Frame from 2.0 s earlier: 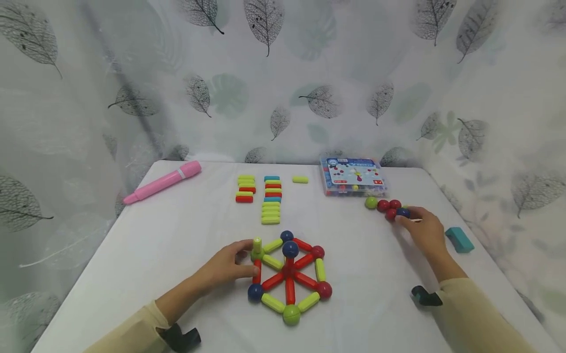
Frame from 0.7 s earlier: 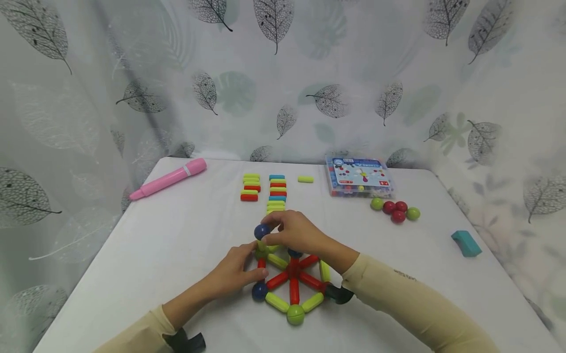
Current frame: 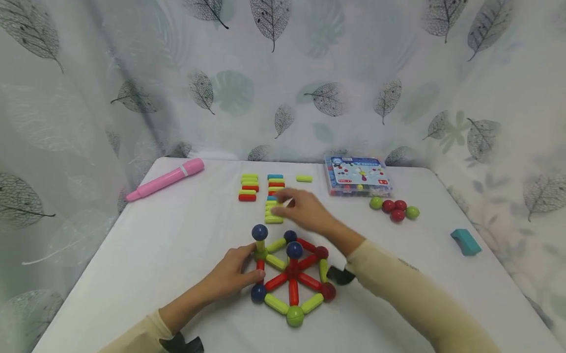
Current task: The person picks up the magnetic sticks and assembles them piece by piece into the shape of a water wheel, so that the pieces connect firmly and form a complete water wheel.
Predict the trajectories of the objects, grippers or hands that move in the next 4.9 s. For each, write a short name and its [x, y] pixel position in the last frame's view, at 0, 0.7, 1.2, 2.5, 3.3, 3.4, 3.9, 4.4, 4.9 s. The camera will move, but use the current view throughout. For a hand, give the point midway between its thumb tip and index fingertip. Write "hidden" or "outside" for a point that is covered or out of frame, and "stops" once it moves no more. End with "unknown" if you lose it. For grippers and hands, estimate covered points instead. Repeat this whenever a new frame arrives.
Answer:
yellow-green magnetic stick: [303, 178] [303, 182] [280, 203] [277, 241] stops
right hand: [277, 203] [308, 185] [283, 207] [281, 244] [285, 246] [285, 246] [285, 249] stops

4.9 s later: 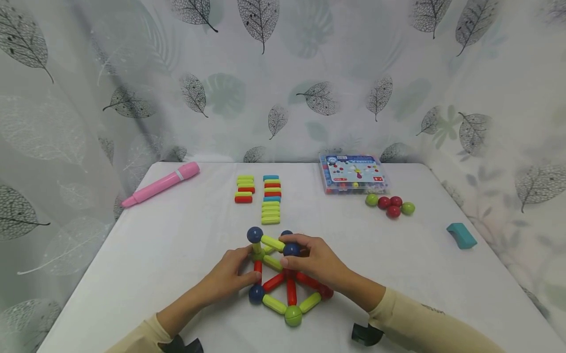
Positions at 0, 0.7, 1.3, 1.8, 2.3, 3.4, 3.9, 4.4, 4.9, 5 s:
yellow-green magnetic stick: [270, 221] [270, 221] [269, 222] [273, 224] [287, 218] [288, 232] stops
red magnetic ball: [393, 212] [393, 212] [393, 212] [393, 212] [393, 212] [393, 212] [393, 212] [381, 208] [290, 224] [288, 219]
left hand: [262, 261] [262, 261] [261, 261] [261, 261] [262, 263] [254, 268] stops
right hand: [281, 251] [288, 230] [274, 222] [279, 226] [288, 223] [295, 230] [388, 201] [369, 206] [292, 222] [291, 220]

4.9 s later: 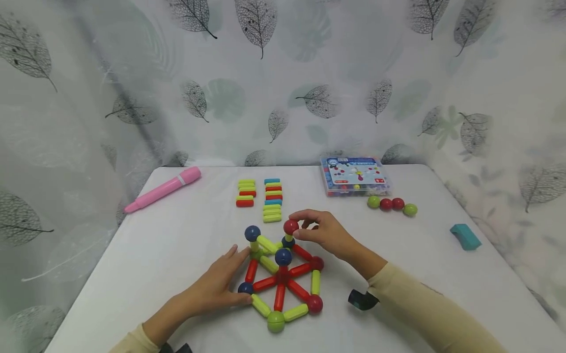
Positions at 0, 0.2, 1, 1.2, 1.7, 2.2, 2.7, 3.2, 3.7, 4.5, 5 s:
yellow-green magnetic stick: [272, 219] [272, 219] [272, 219] [272, 219] [281, 221] [308, 222] [290, 237] stops
right hand: [293, 225] [292, 223] [281, 214] [278, 220] [286, 223] [308, 220] [291, 236] [289, 237] [300, 217] [314, 252] [312, 252]

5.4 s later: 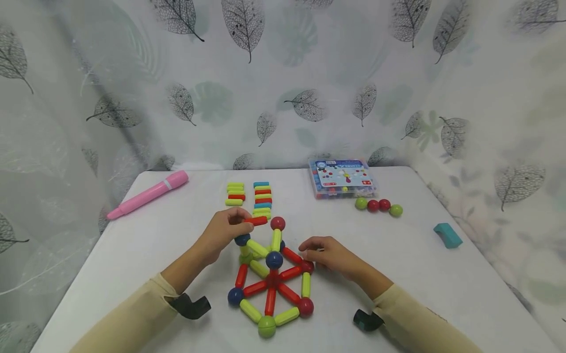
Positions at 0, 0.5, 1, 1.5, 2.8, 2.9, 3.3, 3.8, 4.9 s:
hexagonal magnetic wheel assembly: [273, 279] [273, 279] [273, 279] [273, 279] [258, 279] stops
yellow-green magnetic stick: [262, 215] [262, 215] [262, 215] [262, 215] [262, 215] [262, 215] [265, 218] [282, 239] [278, 252]
red magnetic stick: [256, 221] [262, 227] [263, 229] [262, 229] [239, 233] stops
left hand: [256, 224] [261, 230] [260, 230] [259, 228] [229, 272] stops
right hand: [302, 254] [301, 254] [300, 255] [300, 255] [275, 223] [271, 218] [270, 221] [287, 240] [271, 209]

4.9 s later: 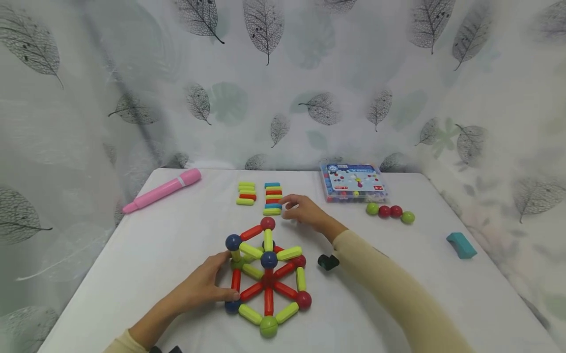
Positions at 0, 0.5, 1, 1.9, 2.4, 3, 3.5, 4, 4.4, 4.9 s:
yellow-green magnetic stick: [272, 212] [274, 213] [302, 227] [301, 250] stops
green magnetic ball: [372, 209] [372, 209] [372, 209] [372, 209] [372, 209] [371, 207] [342, 209] [305, 243] stops
right hand: [283, 210] [281, 216] [308, 224] [300, 249] [359, 205] [373, 206] [344, 209] [307, 243] [303, 245] [302, 242]

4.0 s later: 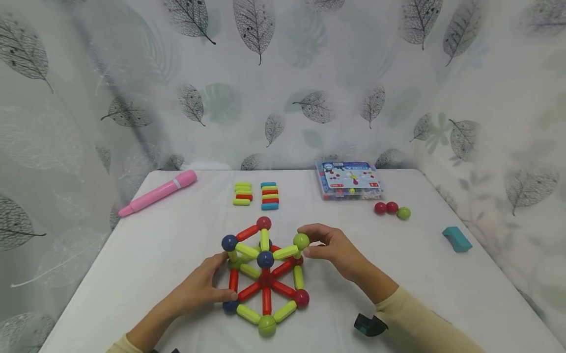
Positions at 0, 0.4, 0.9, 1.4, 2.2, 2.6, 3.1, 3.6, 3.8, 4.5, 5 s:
light blue magnetic stick: [270, 207] [270, 207] [270, 207] [270, 207] [270, 207] [270, 207] [268, 206] [275, 211] [278, 211] [276, 228] [278, 230]
right hand: [302, 242] [299, 243] [297, 240] [294, 236] [292, 235] [292, 208] [274, 207] [279, 214] [282, 213] [281, 230] [282, 231]

